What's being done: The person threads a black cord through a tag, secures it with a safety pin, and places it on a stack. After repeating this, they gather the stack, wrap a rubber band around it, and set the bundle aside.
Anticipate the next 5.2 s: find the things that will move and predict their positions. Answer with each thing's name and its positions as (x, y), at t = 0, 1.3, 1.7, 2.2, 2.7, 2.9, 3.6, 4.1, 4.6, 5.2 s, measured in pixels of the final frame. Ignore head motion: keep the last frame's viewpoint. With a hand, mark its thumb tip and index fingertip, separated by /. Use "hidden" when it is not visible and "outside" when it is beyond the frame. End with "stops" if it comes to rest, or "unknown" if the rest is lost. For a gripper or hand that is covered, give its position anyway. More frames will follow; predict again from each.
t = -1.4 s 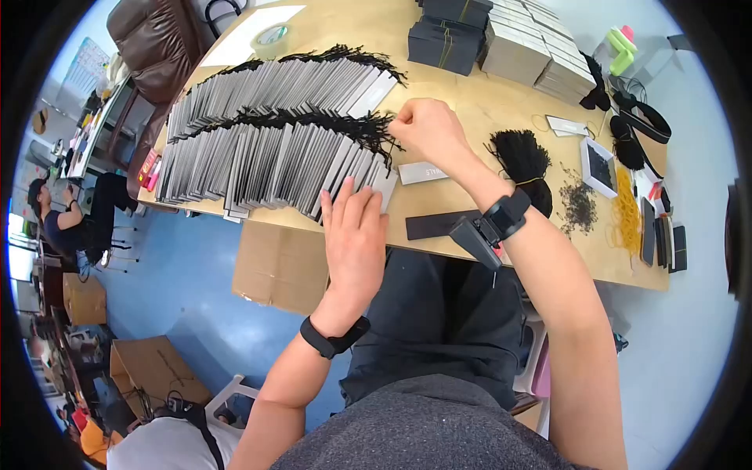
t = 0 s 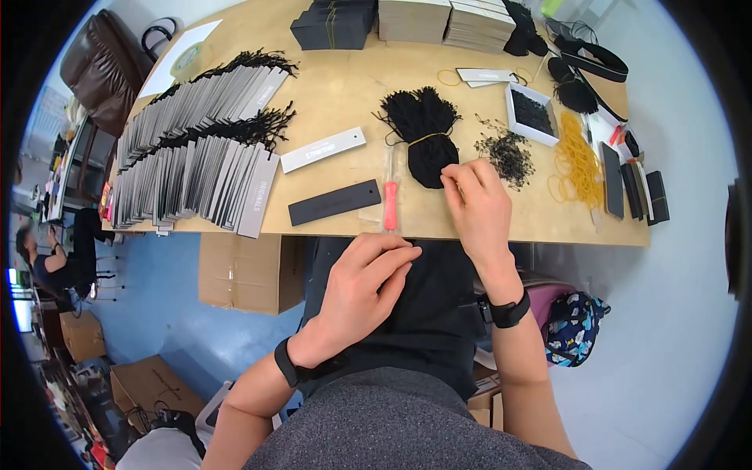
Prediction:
black cord: hidden (404, 225) (413, 268) (413, 275) (390, 261) (389, 259) (392, 254) (396, 256) (392, 263) (400, 271)
small black safety pin: hidden (456, 192) (456, 192) (456, 192) (455, 191) (456, 192) (398, 253) (397, 255) (397, 261) (400, 278)
left hand: (402, 266)/(414, 252) (401, 235)/(418, 241) (410, 278)/(422, 280) (410, 283)/(414, 285) (386, 260)/(387, 253) (387, 256)/(389, 250) (386, 256)/(389, 250) (386, 257)/(391, 254) (374, 271)/(386, 266) (392, 275)/(394, 265)
right hand: (451, 180)/(453, 174) (430, 277)/(434, 264) (428, 268)/(431, 256) (423, 280)/(423, 268) (464, 196)/(468, 192) (470, 202)/(475, 201) (412, 249)/(407, 270) (409, 258)/(415, 242) (417, 258)/(423, 254) (408, 287)/(415, 280)

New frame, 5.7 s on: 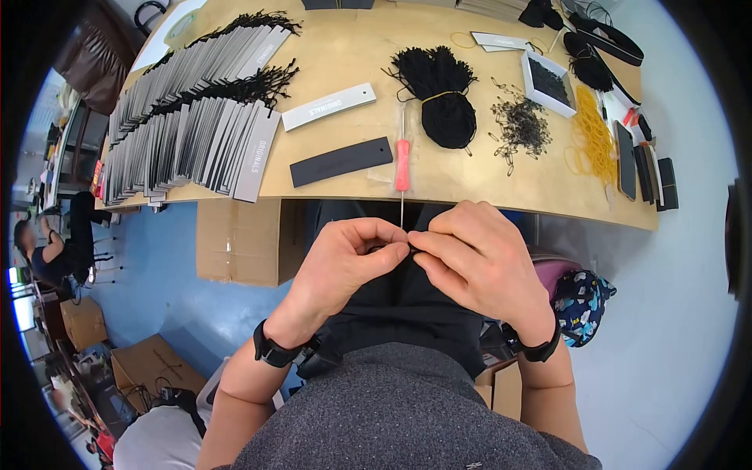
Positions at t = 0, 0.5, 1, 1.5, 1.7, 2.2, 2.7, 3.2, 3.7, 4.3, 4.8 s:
grey paper tag: (329, 107) (329, 107) (329, 107) (329, 107) (329, 107) (329, 107) (351, 97) (353, 91) (357, 152) (354, 156) (359, 142)
black paper tag: (341, 161) (341, 161) (341, 161) (341, 161) (341, 161) (341, 161) (341, 161) (341, 161) (341, 161) (390, 148) (377, 152)
black cord: (409, 243) (410, 238) (411, 232) (429, 241) (434, 240) (411, 233) (434, 245) (428, 255) (422, 263) stops
left hand: (404, 248)/(412, 241) (398, 238)/(400, 236) (402, 236)/(403, 230) (407, 244)/(416, 239) (386, 243)/(392, 239) (394, 233)/(401, 224) (346, 108)/(339, 92) (359, 104)/(354, 78) (355, 162)/(355, 139) (351, 170)/(351, 140) (360, 156)/(360, 126)
right hand: (427, 255)/(425, 241) (425, 244)/(428, 234) (423, 239)/(429, 230) (443, 244)/(451, 240) (476, 241)/(481, 239) (418, 242)/(413, 232) (440, 249)/(442, 249) (434, 261)/(436, 258) (430, 269)/(433, 266) unknown

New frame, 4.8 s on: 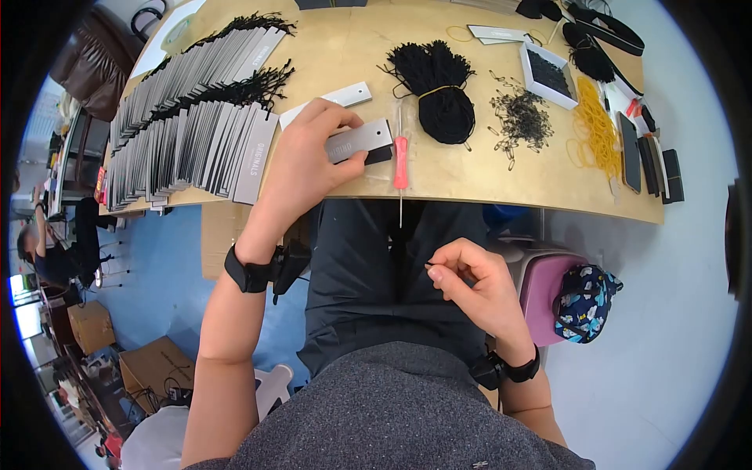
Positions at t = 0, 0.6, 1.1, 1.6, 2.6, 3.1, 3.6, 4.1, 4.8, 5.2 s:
grey paper tag: (355, 141) (390, 228) (392, 222) (392, 214) (368, 255) (370, 250) (375, 283) (247, 87) (258, 164) (258, 164)
black cord: (423, 262) (416, 258) (420, 236) (409, 231) (404, 262) (387, 263) (457, 241) (264, 32) hidden hidden
left hand: (357, 155)/(356, 124) (380, 236)/(387, 209) (389, 235)/(395, 217) (390, 225)/(395, 209) (368, 270)/(380, 256) (375, 261)/(386, 248) (376, 289)/(397, 260) (246, 65)/(247, 38) (341, 172)/(350, 134) (414, 197)/(427, 171)
right hand: (432, 271)/(434, 268) (424, 268)/(427, 265) (426, 238)/(428, 238) (416, 238)/(420, 236) (435, 236)/(425, 269) (386, 281)/(388, 268) (502, 216)/(495, 231) (475, 198)/(435, 167) (449, 147)/(455, 142) (455, 149)/(462, 143)

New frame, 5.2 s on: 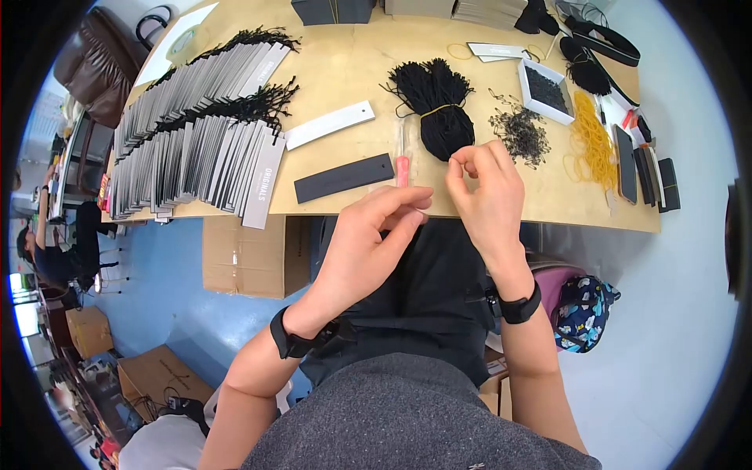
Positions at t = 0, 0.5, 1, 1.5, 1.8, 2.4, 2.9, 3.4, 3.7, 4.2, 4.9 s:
black cord: hidden (404, 240) (423, 237) (420, 247) (407, 238) (416, 235) (417, 239) (411, 237) (419, 249) (410, 256) (407, 243)
small black safety pin: hidden (469, 167) (469, 167) (469, 167) (470, 163) (427, 235) (418, 238) (412, 243) hidden hidden hidden
left hand: (415, 216)/(428, 191) (416, 187)/(438, 191) (415, 238)/(427, 240) (414, 247)/(418, 242) (401, 235)/(404, 231) (406, 233)/(412, 228) (406, 236)/(413, 234) (395, 243)/(404, 234) (402, 251)/(413, 243) (403, 252)/(413, 249) (396, 252)/(393, 243)
right hand: (455, 168)/(462, 163) (393, 313)/(397, 309) (436, 239)/(438, 219) (437, 236)/(446, 229) (472, 171)/(480, 171) (434, 225)/(426, 244) (434, 239)/(439, 224) (425, 248)/(431, 243) (420, 259)/(426, 253) (428, 259)/(421, 245) (423, 248)/(426, 233)

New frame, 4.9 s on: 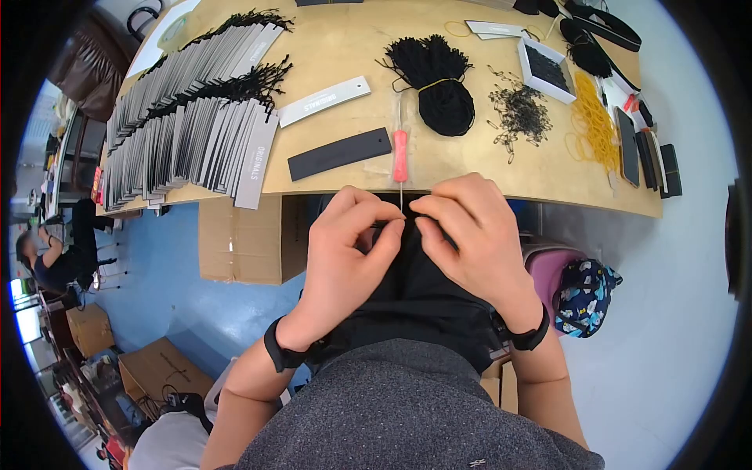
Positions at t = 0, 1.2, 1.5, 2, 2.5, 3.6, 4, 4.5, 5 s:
grey paper tag: (324, 101) (324, 101) (324, 101) (344, 83) (356, 143) (392, 217) (394, 222) (375, 260) (370, 253)
black paper tag: (340, 154) (340, 154) (340, 154) (340, 154) (340, 154) hidden hidden (377, 253) (391, 248)
black cord: (407, 219) (436, 249) (412, 243) (430, 243) (421, 245) (410, 245) (415, 235) (399, 256) (401, 260)
left hand: (395, 229)/(392, 219) (403, 250)/(417, 241) (399, 234)/(409, 215) (343, 97)/(334, 78) (352, 156)/(346, 128) (381, 230)/(386, 197) (388, 238)/(395, 221) (376, 269)/(393, 254) (374, 263)/(384, 249)
right hand: (424, 223)/(427, 207) (453, 260)/(457, 200) (414, 247)/(414, 250) (439, 247)/(443, 252) (434, 258)/(438, 260) (423, 258)/(425, 260) (425, 236)/(425, 238) (417, 237)/(409, 225) (413, 272)/(420, 282)

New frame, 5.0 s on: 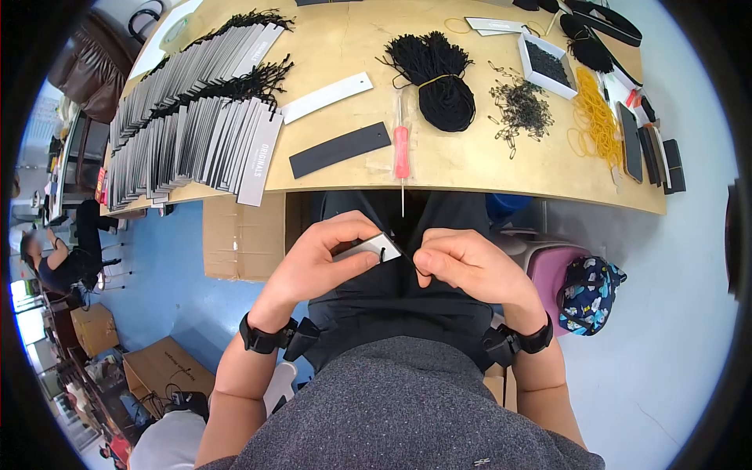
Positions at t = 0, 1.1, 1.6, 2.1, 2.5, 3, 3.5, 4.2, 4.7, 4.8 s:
grey paper tag: (371, 249) (311, 150) (266, 137) (261, 162) stops
black cord: (402, 255) hidden (270, 103) stops
black cord: hidden hidden hidden hidden (437, 145) (426, 183) (412, 235) (431, 234) (421, 213) (421, 211)
left hand: (376, 258)/(386, 244) (306, 153)/(314, 104) (252, 161)/(251, 116) (388, 194)/(406, 162) (413, 164)/(429, 161) (412, 181)/(432, 190) (394, 203)/(413, 201) (425, 236)/(430, 236) (410, 212)/(415, 206) (412, 211)/(418, 203)
right hand: (414, 267)/(422, 278) (478, 102)/(444, 80) (456, 138)/(459, 125) (453, 121)/(461, 118) (441, 172)/(447, 166) (437, 233)/(446, 216) (431, 287)/(431, 276) (438, 242)/(442, 229) (516, 157)/(521, 158) (518, 157)/(522, 158)

